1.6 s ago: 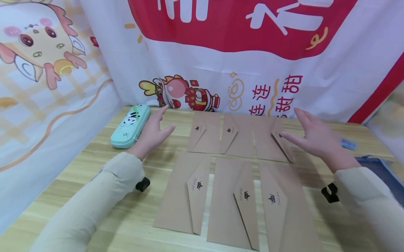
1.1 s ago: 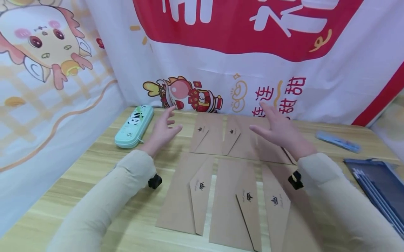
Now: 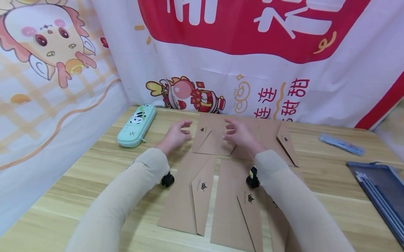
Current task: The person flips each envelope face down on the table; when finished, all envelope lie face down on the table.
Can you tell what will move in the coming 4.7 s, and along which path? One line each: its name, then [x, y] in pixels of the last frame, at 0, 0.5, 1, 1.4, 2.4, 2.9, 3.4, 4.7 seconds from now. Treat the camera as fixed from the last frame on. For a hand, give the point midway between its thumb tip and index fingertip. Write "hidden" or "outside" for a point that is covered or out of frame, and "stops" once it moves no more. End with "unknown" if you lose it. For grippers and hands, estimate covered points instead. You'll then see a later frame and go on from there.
brown paper envelope: [210, 134] [210, 134] [208, 133] [206, 133] [197, 125] [203, 123] stops
left hand: [189, 129] [193, 136] [193, 138] [189, 136] [187, 119] [198, 116] [200, 115] [203, 113]
right hand: [221, 127] [220, 136] [218, 137] [215, 137] [202, 138] [201, 137] [205, 126] [206, 132]

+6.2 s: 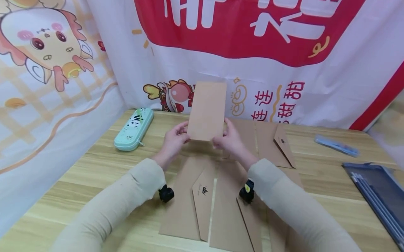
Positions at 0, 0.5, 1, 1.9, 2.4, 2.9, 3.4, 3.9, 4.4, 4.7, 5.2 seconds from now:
brown paper envelope: [208, 111] [206, 128] [203, 133] [206, 129] stops
brown paper envelope: [244, 138] [244, 138] [244, 138] [244, 138] [244, 138] [244, 138] [244, 138] [239, 136] [230, 131] [225, 127] [229, 128]
left hand: [187, 129] [186, 139] [184, 144] [204, 133] [224, 138] [226, 144] [225, 143] [223, 137] [216, 135] [215, 130] [225, 122]
right hand: [215, 129] [211, 142] [212, 145] [229, 134] [249, 138] [252, 144] [250, 144] [248, 144] [236, 144] [229, 144] [225, 145]

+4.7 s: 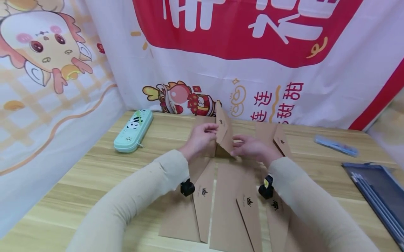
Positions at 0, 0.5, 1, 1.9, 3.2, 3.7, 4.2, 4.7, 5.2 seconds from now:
brown paper envelope: [223, 129] [227, 129] [232, 130] [231, 129] [241, 113] [239, 117] [237, 128] [236, 137] [236, 138]
left hand: [215, 131] [224, 123] [231, 124] [229, 124] [219, 131] [219, 133] [218, 141] [217, 148] [217, 150]
right hand: [229, 145] [224, 146] [226, 139] [226, 137] [249, 132] [246, 134] [245, 143] [247, 149] [247, 151]

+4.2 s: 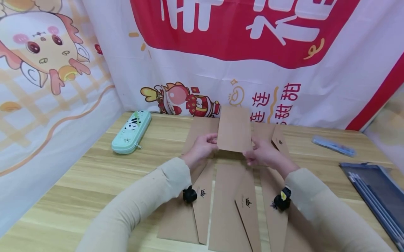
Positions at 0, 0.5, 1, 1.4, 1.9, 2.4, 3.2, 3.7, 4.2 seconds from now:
brown paper envelope: [235, 129] [234, 137] stops
left hand: [216, 141] [216, 148] [215, 151] [214, 145] [237, 140] [254, 146] [255, 152] [254, 151] [247, 145]
right hand: [244, 143] [245, 150] [245, 152] [249, 150] [275, 140] [292, 144] [291, 151] [289, 152] [276, 152]

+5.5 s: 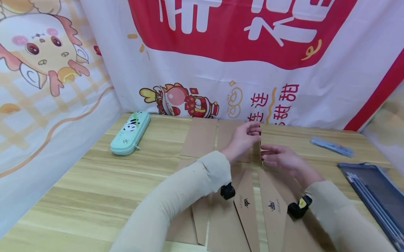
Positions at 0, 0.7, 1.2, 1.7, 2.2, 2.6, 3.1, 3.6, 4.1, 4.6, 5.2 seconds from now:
brown paper envelope: [261, 137] [262, 138] [261, 139] [263, 138] [270, 133] [273, 124] [272, 124] [271, 126] [271, 138] [268, 143] [268, 144]
left hand: [258, 131] [262, 131] [262, 131] [262, 132] [256, 137] [255, 142] [258, 143] [252, 141] [252, 149] [250, 154] [250, 155]
right hand: [261, 152] [263, 140] [260, 142] [267, 143] [287, 137] [297, 137] [293, 143] [284, 143] [284, 152] [282, 157] [284, 158]

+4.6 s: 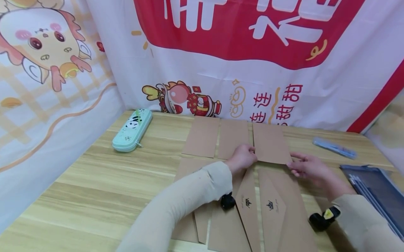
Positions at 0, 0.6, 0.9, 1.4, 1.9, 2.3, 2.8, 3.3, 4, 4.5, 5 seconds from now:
brown paper envelope: [189, 216] [189, 216] [189, 216] [189, 216] [189, 216] [189, 216] [189, 216] [189, 216] [176, 200] [166, 196] [180, 194]
left hand: [252, 154] [252, 154] [251, 151] [251, 148] [232, 154] [206, 158] [175, 170] [170, 177] [160, 169] [159, 162] [179, 158]
right hand: [285, 158] [287, 158] [286, 155] [279, 151] [266, 152] [244, 165] [218, 180] [208, 182] [192, 182] [180, 183] [183, 184]

